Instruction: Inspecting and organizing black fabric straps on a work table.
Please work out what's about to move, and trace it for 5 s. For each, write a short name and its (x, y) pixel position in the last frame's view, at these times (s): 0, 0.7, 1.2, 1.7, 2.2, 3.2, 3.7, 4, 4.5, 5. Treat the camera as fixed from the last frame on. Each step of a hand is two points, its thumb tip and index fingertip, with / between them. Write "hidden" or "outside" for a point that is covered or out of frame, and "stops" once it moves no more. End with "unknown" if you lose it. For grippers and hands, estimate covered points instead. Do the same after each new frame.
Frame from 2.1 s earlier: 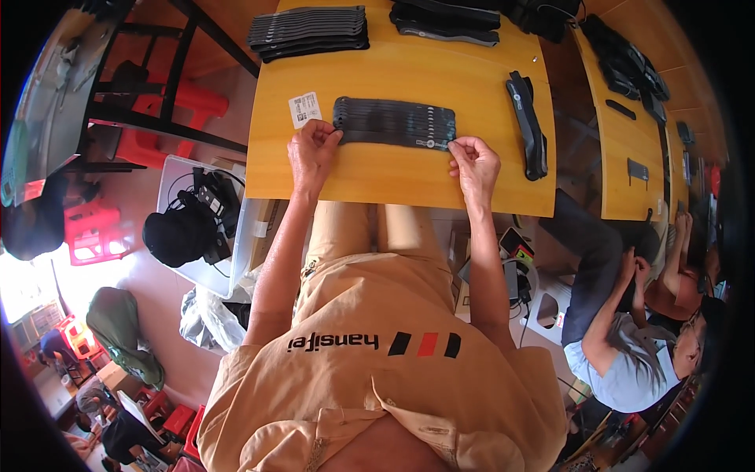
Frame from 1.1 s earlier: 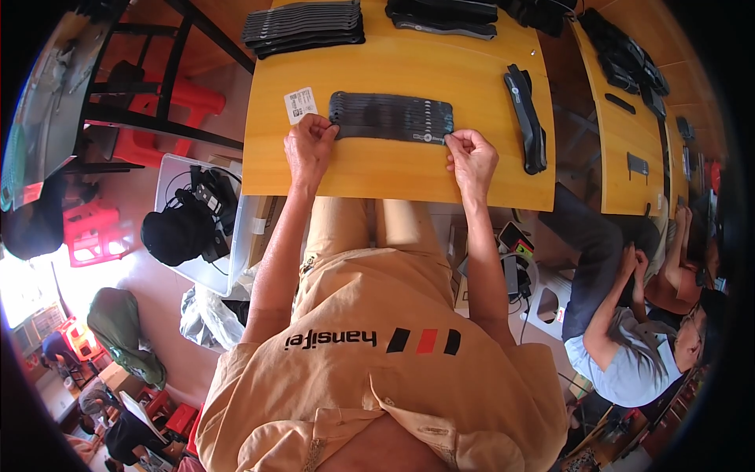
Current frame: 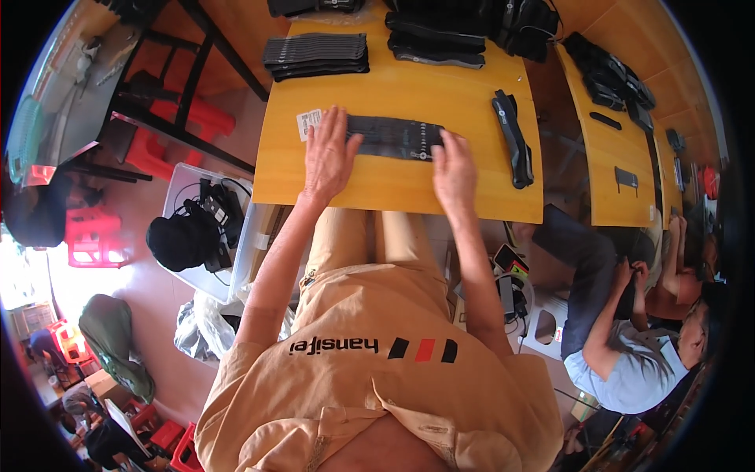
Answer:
flat panel of joined black straps: (389, 137) (389, 137) (389, 137) (390, 137) (393, 138) (353, 169) (370, 188) (373, 191) (374, 182) (348, 174)
right hand: (437, 148)/(444, 133) (405, 155)/(425, 126) (457, 148)/(469, 133) (471, 152)/(464, 149) (469, 153)/(460, 154) (451, 138)/(424, 138) (440, 146)/(435, 172) (448, 147)/(430, 165) (418, 218)/(430, 197) (414, 185)/(420, 162)

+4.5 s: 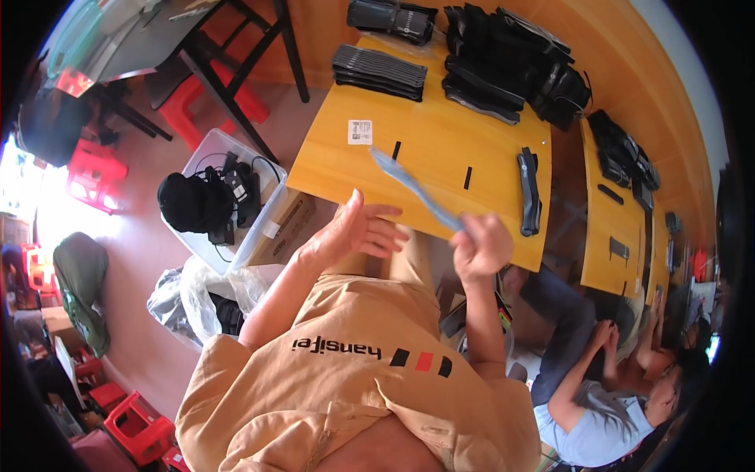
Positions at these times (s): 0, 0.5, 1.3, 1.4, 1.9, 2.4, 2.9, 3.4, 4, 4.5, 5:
flat panel of joined black straps: (419, 192) (389, 183) (389, 176) (387, 168) (398, 146) (397, 149) (399, 139) (399, 157) (389, 141) (386, 92) (386, 66)
left hand: (354, 184)/(400, 222) (360, 165)/(365, 160) (346, 147)/(346, 134) (333, 131)/(346, 126) (406, 185)/(408, 170) (404, 189)/(405, 174) (413, 196)/(410, 171) (381, 199)/(391, 159) (347, 136)/(350, 129) (345, 72)/(345, 81) (351, 45)/(341, 46)
right hand: (455, 228)/(464, 216) (447, 206)/(452, 190) (451, 168)/(439, 177) (444, 172)/(438, 177) (450, 174)/(440, 173) (445, 183)/(438, 187) (428, 192)/(427, 189) (438, 201)/(439, 201) (438, 144)/(438, 140) (443, 94)/(450, 118) (427, 66)/(433, 69)

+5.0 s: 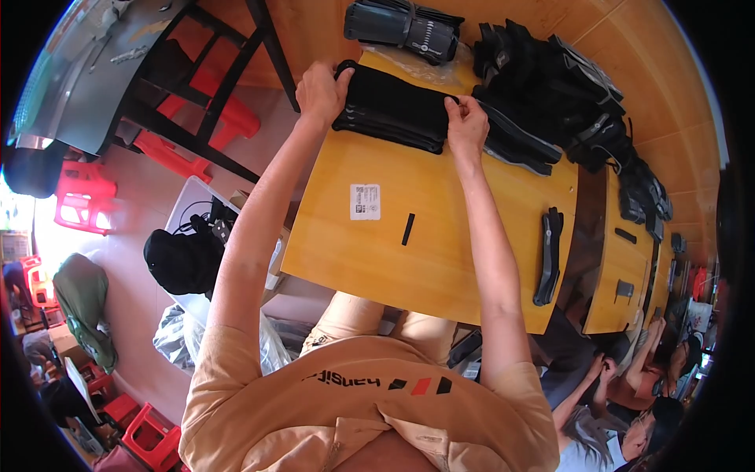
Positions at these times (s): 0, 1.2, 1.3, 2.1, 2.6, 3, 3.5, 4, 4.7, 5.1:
thick bundle of black straps: (551, 256) (551, 256) (551, 256) (552, 252) (469, 290) (472, 289) (479, 305) (537, 321) (553, 303) (553, 303)
thin bundle of black straps: hidden hidden hidden hidden hidden (442, 260) (446, 290) (294, 268) (414, 315) (423, 326)
left hand: (348, 69)/(334, 69) (390, 101)/(387, 75) (390, 100)/(387, 74) (392, 259)/(393, 244) (462, 289)/(453, 279) (447, 284)/(442, 278) (452, 308)/(455, 308) (300, 271)/(292, 284) (403, 332)/(394, 324) (397, 316)/(383, 291)
right hand: (447, 98)/(453, 100) (400, 117)/(411, 94) (402, 115)/(412, 91) (545, 268)/(551, 259) (465, 306)/(464, 283) (457, 299)/(461, 282) (459, 309)/(460, 302) (527, 333)/(534, 309) (496, 321)/(522, 282) (454, 336)/(464, 318)

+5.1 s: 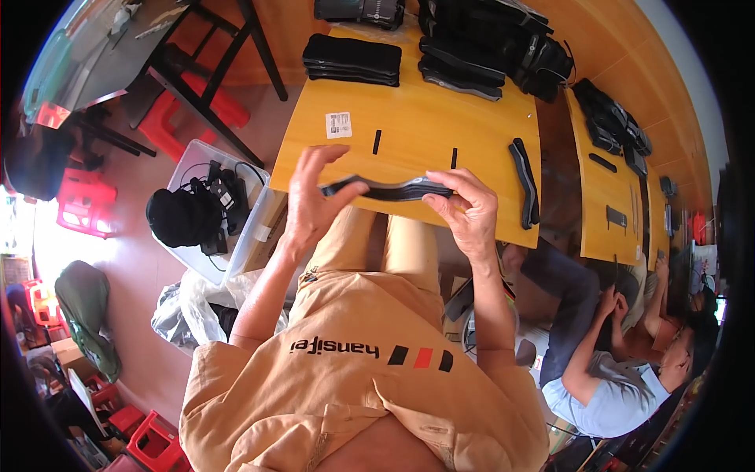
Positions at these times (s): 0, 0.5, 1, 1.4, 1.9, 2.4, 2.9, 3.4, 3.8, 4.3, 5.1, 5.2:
thin bundle of black straps: (389, 190) (357, 173) (365, 176) (365, 174) (360, 169) (358, 169) (362, 171) (361, 174) (362, 174) (343, 176) (365, 182) (366, 181)
left hand: (364, 183)/(349, 162) (374, 185)/(394, 185) (382, 190)/(396, 194) (395, 201)/(397, 196) (398, 208)/(395, 198) (400, 213)/(393, 201) (398, 224)/(392, 205) (398, 230)/(394, 204) (399, 228)/(394, 208) (393, 230)/(389, 207) (396, 224)/(400, 215) (397, 224)/(401, 215)
right hand: (423, 200)/(425, 176) (396, 210)/(409, 187) (420, 218)/(418, 208) (419, 222)/(417, 213) (414, 225)/(412, 218) (413, 225)/(413, 218) (411, 228)/(412, 220) (410, 232)/(412, 223) (413, 231)/(411, 223) (412, 223)/(409, 215) (407, 231)/(404, 208) (412, 221)/(410, 205)

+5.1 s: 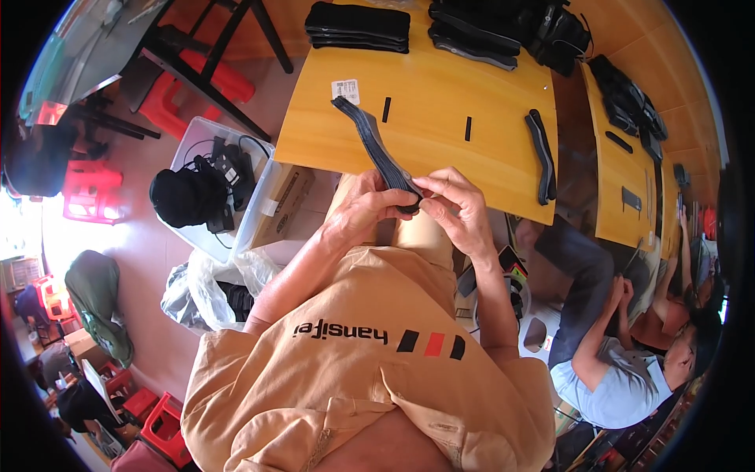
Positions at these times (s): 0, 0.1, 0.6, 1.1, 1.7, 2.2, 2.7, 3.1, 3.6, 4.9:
thin bundle of black straps: (377, 151) (379, 150) (414, 168) (401, 166) (425, 166) (458, 176) (425, 216) (399, 209) (400, 184) (333, 117)
single black strap with logo: hidden hidden (435, 176) (402, 168) (425, 165) (466, 157) (428, 192) (406, 192) (411, 189) (505, 157)
left hand: (411, 196)/(415, 187) (411, 196)/(416, 187) (409, 225)/(420, 211) (399, 184)/(415, 174) (415, 195)/(429, 188) (392, 139)/(421, 169) (394, 161)/(410, 198) (384, 177)/(406, 183) (418, 199)/(422, 191) (335, 116)/(335, 117)
right hand: (423, 204)/(419, 179) (428, 194)/(426, 176) (449, 155)/(448, 158) (406, 185)/(413, 188) (432, 162)/(430, 169) (476, 130)/(470, 149) (426, 169)/(423, 173) (406, 182)/(403, 176) (423, 165)/(412, 172) (560, 137)/(542, 141)

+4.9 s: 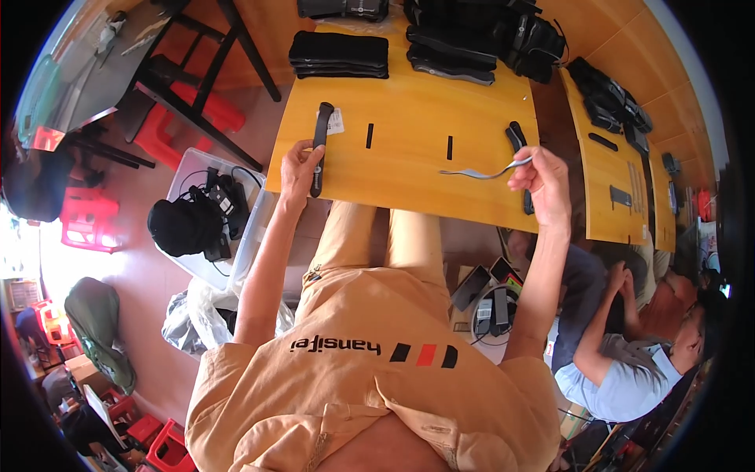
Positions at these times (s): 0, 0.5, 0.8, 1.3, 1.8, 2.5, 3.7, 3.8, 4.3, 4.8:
thin bundle of black straps: (320, 147) (330, 132) stops
single black strap with logo: (484, 175) (441, 187) (412, 189) (402, 148) (405, 134) stops
left hand: (322, 147)/(322, 147) (379, 154)/(364, 128) (393, 187)/(387, 193) (373, 139)/(369, 141) (375, 125)/(368, 124) (376, 126)/(371, 126) (366, 125)/(362, 124) (366, 124)/(362, 122) (369, 128)/(365, 124) (358, 128)/(362, 115)
right hand: (536, 149)/(519, 155) (461, 193)/(453, 186) (443, 192)/(441, 181) (446, 155)/(444, 160) (448, 139)/(452, 140) stops

